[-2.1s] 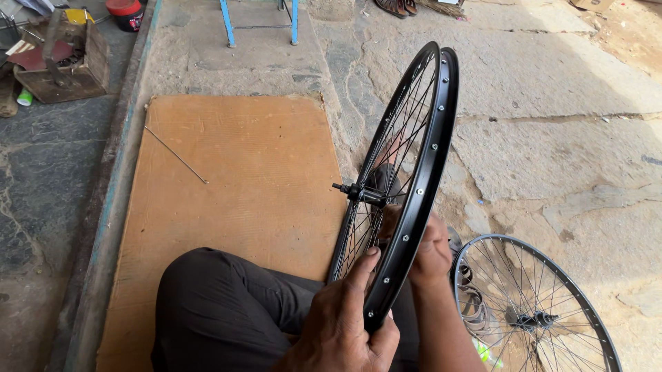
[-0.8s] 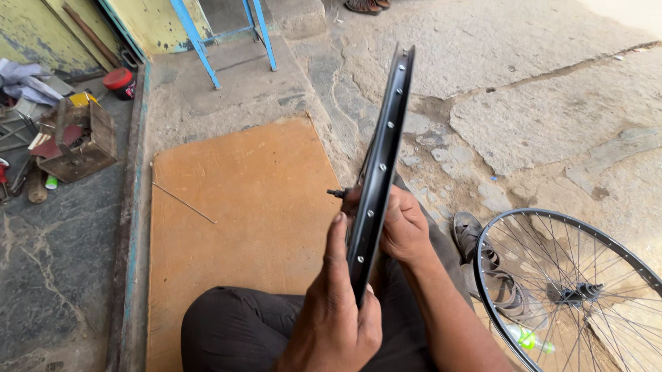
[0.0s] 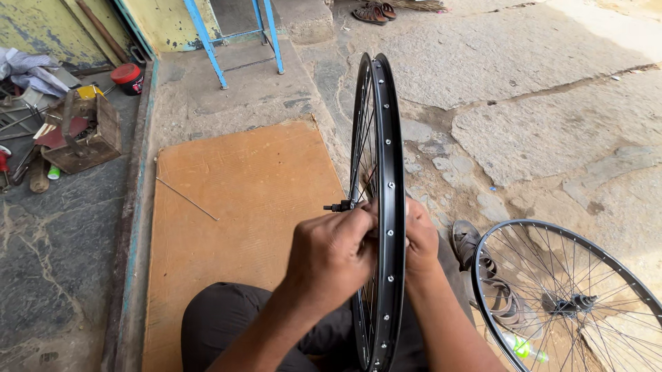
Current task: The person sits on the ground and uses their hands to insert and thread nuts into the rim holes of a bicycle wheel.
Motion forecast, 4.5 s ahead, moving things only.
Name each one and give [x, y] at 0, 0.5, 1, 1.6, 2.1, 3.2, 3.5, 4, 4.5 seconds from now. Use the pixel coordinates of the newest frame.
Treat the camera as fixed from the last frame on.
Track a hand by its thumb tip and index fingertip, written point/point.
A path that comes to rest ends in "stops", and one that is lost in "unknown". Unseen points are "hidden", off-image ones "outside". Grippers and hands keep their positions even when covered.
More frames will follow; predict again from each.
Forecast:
black spoked bicycle wheel: [381, 207] [382, 209] [374, 205] [372, 200] [368, 202] [367, 206] [375, 198] [361, 194] [368, 186]
left hand: [390, 235]/[380, 220] [372, 284]/[350, 237] [376, 321]/[353, 269] [364, 311]/[349, 248] [369, 321]/[344, 264] [359, 318]/[341, 260] [349, 308]/[332, 250] [333, 289]/[325, 235] [343, 278]/[331, 225]
right hand: [401, 211]/[375, 210] [415, 232]/[390, 242] [369, 212]/[371, 179] [399, 216]/[367, 204] [376, 223]/[361, 215] [376, 249]/[362, 225] [382, 224]/[366, 218] [396, 225]/[397, 213] [366, 227]/[356, 215]

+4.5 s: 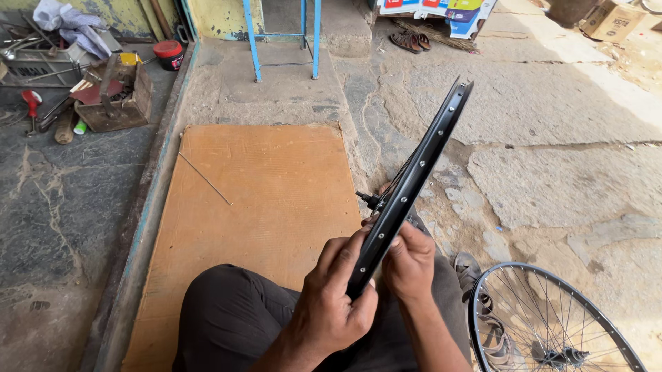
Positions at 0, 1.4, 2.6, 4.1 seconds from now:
black spoked bicycle wheel: [401, 196] [392, 223] [405, 219] [402, 222]
small round silver spoke key: hidden [374, 247] hidden [396, 249]
left hand: [364, 280]/[362, 225] [388, 252]/[404, 217] [406, 343]/[383, 288] [422, 250]/[410, 230]
right hand: [389, 236]/[381, 223] [404, 233]/[389, 243] [409, 218]/[407, 204] [427, 248]/[414, 231]

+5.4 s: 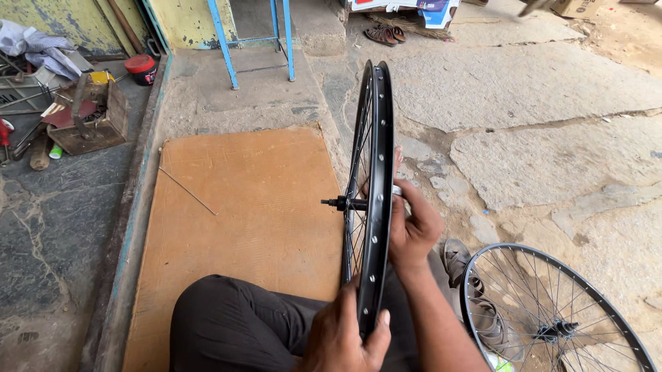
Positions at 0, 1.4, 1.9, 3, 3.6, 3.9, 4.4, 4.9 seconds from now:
black spoked bicycle wheel: [371, 204] [352, 252] [345, 262] [375, 213] [379, 209] [378, 214] [383, 210] [378, 206]
small round silver spoke key: [399, 195] [354, 200] [353, 218] hidden hidden hidden hidden hidden
left hand: [385, 318]/[362, 272] [347, 212]/[359, 194] [357, 230]/[342, 209] [371, 312]/[358, 270] [372, 321]/[356, 269] [371, 322]/[347, 259] [366, 315]/[347, 253] [364, 302]/[348, 238]
right hand: [398, 196]/[400, 183] [372, 196]/[351, 191] [376, 205]/[354, 213] [371, 219]/[377, 192] [378, 244]/[370, 226] [398, 241]/[373, 242] [367, 251]/[378, 225] [384, 229]/[384, 209]

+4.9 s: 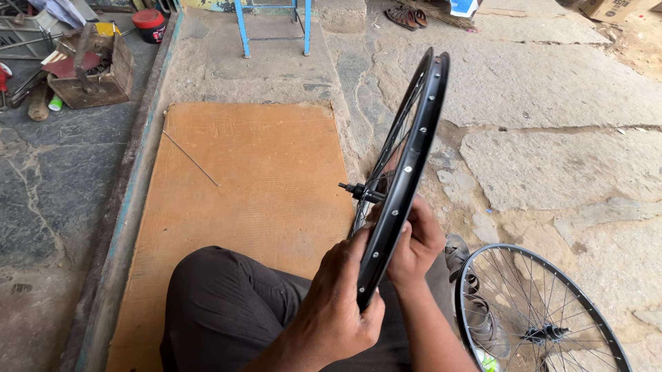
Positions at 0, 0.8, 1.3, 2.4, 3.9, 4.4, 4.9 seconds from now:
black spoked bicycle wheel: [395, 192] [405, 182] [399, 185] [394, 176] stops
left hand: [371, 288]/[362, 222] [356, 280]/[356, 219] [357, 283]/[360, 217] [340, 272]/[343, 217] [363, 271]/[364, 229] [376, 274]/[380, 229] [365, 284]/[372, 235]
right hand: [397, 217]/[399, 196] [412, 204]/[390, 193] [392, 215]/[386, 182] [397, 205]/[377, 182] [377, 219]/[370, 205] [369, 186]/[354, 210] [366, 224]/[390, 188]

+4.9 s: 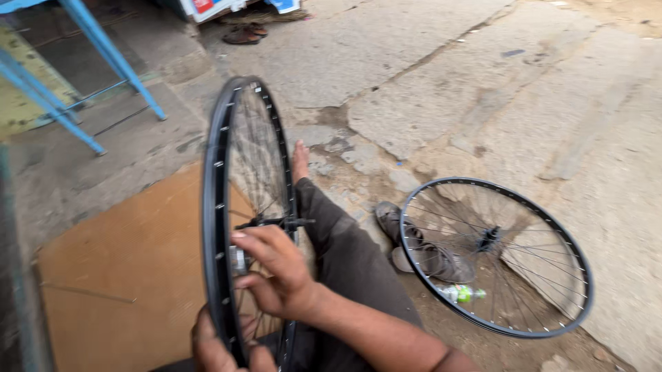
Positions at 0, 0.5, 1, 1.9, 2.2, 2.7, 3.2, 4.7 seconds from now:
black spoked bicycle wheel: [246, 222] [250, 230] [245, 235] [238, 235] [257, 222] [251, 224] [257, 232] [234, 237]
small round silver spoke key: [239, 260] hidden hidden hidden hidden hidden [266, 250] hidden
left hand: [276, 332]/[253, 287] [247, 358]/[209, 305] [262, 351]/[231, 305] [255, 345]/[209, 293] [254, 340]/[213, 283] [254, 328]/[223, 286] [264, 348]/[214, 288] [257, 341]/[179, 298]
right hand: [235, 285]/[237, 239] [266, 283]/[259, 292] [263, 305]/[264, 264] [254, 297]/[239, 274] [276, 269]/[269, 272] [252, 251]/[258, 216] [269, 268]/[269, 248] [232, 292]/[223, 276]

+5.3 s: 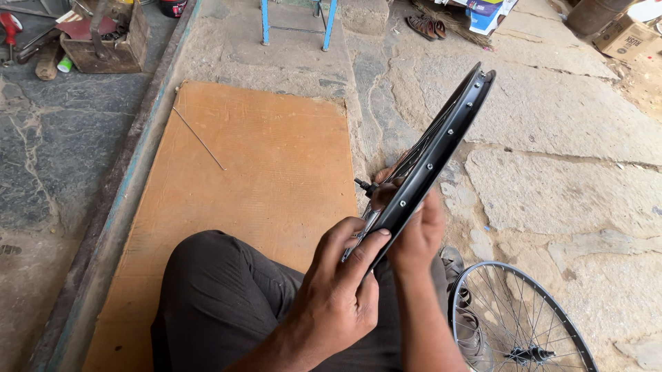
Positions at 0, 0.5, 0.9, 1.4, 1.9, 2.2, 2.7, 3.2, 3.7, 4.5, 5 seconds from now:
black spoked bicycle wheel: [416, 178] [412, 173] [410, 172] [431, 186] [443, 180] [438, 184] [425, 180] [425, 175] [418, 174] [428, 181] [438, 187]
small round silver spoke key: hidden hidden [375, 223] [388, 240] [397, 232] [401, 228] hidden hidden hidden hidden [392, 246]
left hand: [370, 275]/[381, 227] [370, 257]/[366, 219] [360, 250]/[359, 215] [373, 255]/[377, 224] [383, 259]/[389, 229] [380, 254]/[384, 225] [370, 250]/[367, 212] [380, 248]/[367, 209] [376, 247]/[366, 212] [377, 246]/[366, 186] [369, 253]/[370, 196]
right hand: [409, 201]/[387, 191] [374, 236]/[391, 202] [375, 231]/[365, 205] [385, 248]/[383, 219] [402, 217]/[377, 213] [401, 231]/[397, 212] [390, 205]/[375, 209] [383, 235]/[395, 211] [368, 233]/[388, 196] [382, 230]/[399, 208] [395, 238]/[410, 233]

